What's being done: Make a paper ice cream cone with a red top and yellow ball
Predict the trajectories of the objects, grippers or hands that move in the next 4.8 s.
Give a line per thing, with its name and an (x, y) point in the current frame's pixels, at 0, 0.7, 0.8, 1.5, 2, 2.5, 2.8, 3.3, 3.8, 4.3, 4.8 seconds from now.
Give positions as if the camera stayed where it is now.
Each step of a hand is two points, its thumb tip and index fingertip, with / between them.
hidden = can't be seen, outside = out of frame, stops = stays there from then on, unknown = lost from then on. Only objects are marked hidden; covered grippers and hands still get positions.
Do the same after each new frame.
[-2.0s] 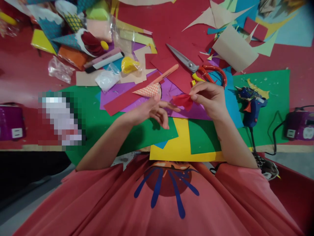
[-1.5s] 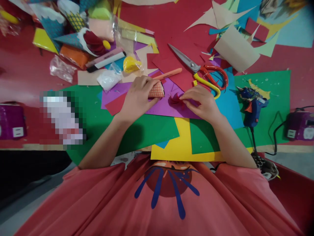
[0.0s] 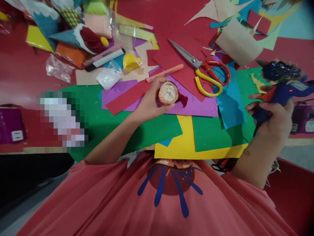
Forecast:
orange waffle-pattern paper cone: (167, 94) (170, 87) (171, 87) (172, 90) (173, 90) (173, 92) (173, 93) (170, 91) stops
blue hot glue gun: (282, 88) (218, 85) (217, 86) (214, 87) (215, 87) (215, 88) stops
left hand: (177, 104)/(170, 86) (174, 97)/(168, 84) (174, 97)/(168, 85) (174, 97)/(172, 86) (173, 94)/(175, 86) (172, 92)/(175, 88) (171, 90)/(173, 89) (169, 89)/(170, 87) (172, 93)/(173, 89) (168, 87)/(172, 90) (165, 84)/(175, 90)
right hand: (262, 102)/(269, 96) (201, 94)/(202, 99) (201, 95)/(202, 99) (200, 96)/(201, 101) (201, 96)/(202, 102) (198, 95)/(202, 103) (199, 96)/(200, 101) (198, 98)/(199, 101) (198, 98)/(196, 100) stops

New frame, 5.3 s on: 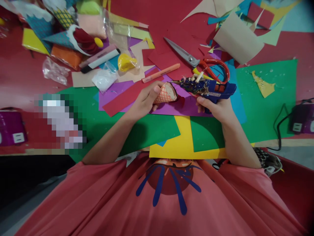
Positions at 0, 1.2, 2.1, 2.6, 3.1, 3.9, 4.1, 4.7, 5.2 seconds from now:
orange waffle-pattern paper cone: (165, 94) (157, 89) stops
blue hot glue gun: (210, 88) (214, 84) (216, 84) (215, 83) (215, 89) (215, 103) (209, 102) (210, 100) (209, 103)
stack of yellow and red paper sheets: (128, 14) (128, 14) hidden hidden (125, 7) stops
left hand: (162, 84)/(170, 95) (123, 37)/(118, 34) unknown
right hand: (195, 98)/(195, 99) (201, 92)/(198, 96) (201, 91)/(200, 97) (199, 91)/(199, 93) (205, 99)/(204, 100) (198, 112)/(212, 107) (199, 113)/(207, 105) (200, 112)/(208, 106) (196, 115)/(209, 104)

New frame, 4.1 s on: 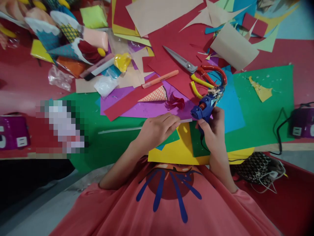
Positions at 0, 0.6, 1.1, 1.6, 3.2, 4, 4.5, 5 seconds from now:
orange waffle-pattern paper cone: (156, 95) (156, 95) (156, 95) (156, 95) (170, 90) (166, 91) (163, 93) (163, 91)
blue hot glue gun: (207, 106) (208, 105) (207, 107) (205, 110) hidden (209, 92) (206, 95) (203, 97)
long translucent glue stick: (143, 128) (148, 127) (146, 129) (143, 131) hidden (270, 99) (267, 100) (265, 102)
left hand: (179, 123)/(178, 123) (183, 121)/(189, 115) (181, 117)/(181, 115) (182, 118)/(179, 115) (177, 100)/(170, 84) (166, 99)/(166, 83) (168, 93)/(165, 86) (166, 96)/(166, 84)
right hand: (197, 117)/(205, 110) (198, 116)/(206, 110) (195, 119)/(207, 108) (190, 124)/(204, 111) unknown

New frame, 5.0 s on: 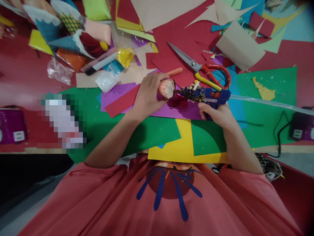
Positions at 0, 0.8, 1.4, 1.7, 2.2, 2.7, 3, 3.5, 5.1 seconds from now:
orange waffle-pattern paper cone: (166, 88) (165, 89) (166, 88) (166, 89) (169, 89) (170, 90) (169, 87) (168, 89) (174, 93)
blue hot glue gun: (208, 96) (204, 100) (204, 100) (208, 97) (212, 95) (214, 95) (214, 95) (212, 95) (222, 94)
long translucent glue stick: (271, 104) (271, 106) (272, 106) (276, 109) (279, 112) (282, 113) (282, 112) (280, 113) (288, 115)
left hand: (168, 94)/(169, 81) (169, 90)/(167, 80) (171, 94)/(167, 79) (171, 95)/(168, 82) (170, 98)/(171, 84) (171, 100)/(171, 84) (170, 97)/(171, 83) (173, 98)/(171, 81) (169, 88)/(175, 87)
right hand: (194, 103)/(204, 115) (193, 108)/(198, 113) (191, 107)/(196, 111) (195, 103)/(201, 111) (199, 103)/(201, 109) (201, 101)/(206, 113) (201, 103)/(199, 107) (200, 102)/(200, 109) (207, 103)/(205, 109)

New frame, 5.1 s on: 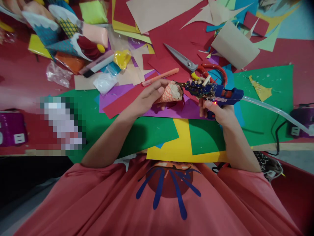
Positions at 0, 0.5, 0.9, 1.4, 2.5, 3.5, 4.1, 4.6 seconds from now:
red paper swirl top: (177, 105) (177, 105) (177, 105) (177, 105) (177, 105) (174, 99) stops
orange waffle-pattern paper cone: (170, 93) (168, 96) (167, 97) (160, 86) (153, 77) (155, 79) stops
blue hot glue gun: (217, 93) (216, 95) (214, 95) (226, 88) (252, 103) stops
long translucent glue stick: (279, 111) (278, 112) (277, 111) (289, 99) (291, 115) stops
left hand: (165, 88)/(172, 87) (165, 82)/(170, 94) (168, 82)/(167, 99) (151, 72)/(160, 83) (137, 63)/(154, 85) (141, 66)/(157, 84) stops
right hand: (202, 102)/(201, 108) (201, 103)/(201, 113) (201, 104)/(201, 113) (212, 97)/(210, 102) (176, 107)/(178, 93) (175, 103)/(176, 92) (177, 100)/(174, 100) (181, 99)/(175, 101)

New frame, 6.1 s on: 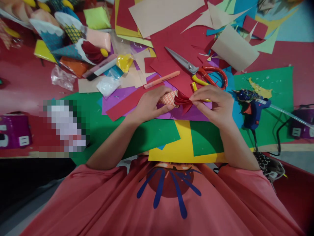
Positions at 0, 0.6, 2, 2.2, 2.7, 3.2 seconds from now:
red paper swirl top: (183, 100) (182, 105) (183, 109) (183, 109) (184, 102) (183, 96)
orange waffle-pattern paper cone: (169, 100) (171, 101) (174, 110) (175, 109) (176, 105) (172, 106)
left hand: (175, 107)/(173, 94) (176, 112)/(175, 95) (177, 116)/(184, 101) (180, 119)/(182, 97) (182, 115)/(183, 95) (175, 95)/(181, 97)
right hand: (190, 101)/(187, 102) (190, 104)/(185, 106) (192, 105)/(184, 108) (191, 105)/(185, 106) (189, 98)/(186, 96) (191, 99)/(187, 90)

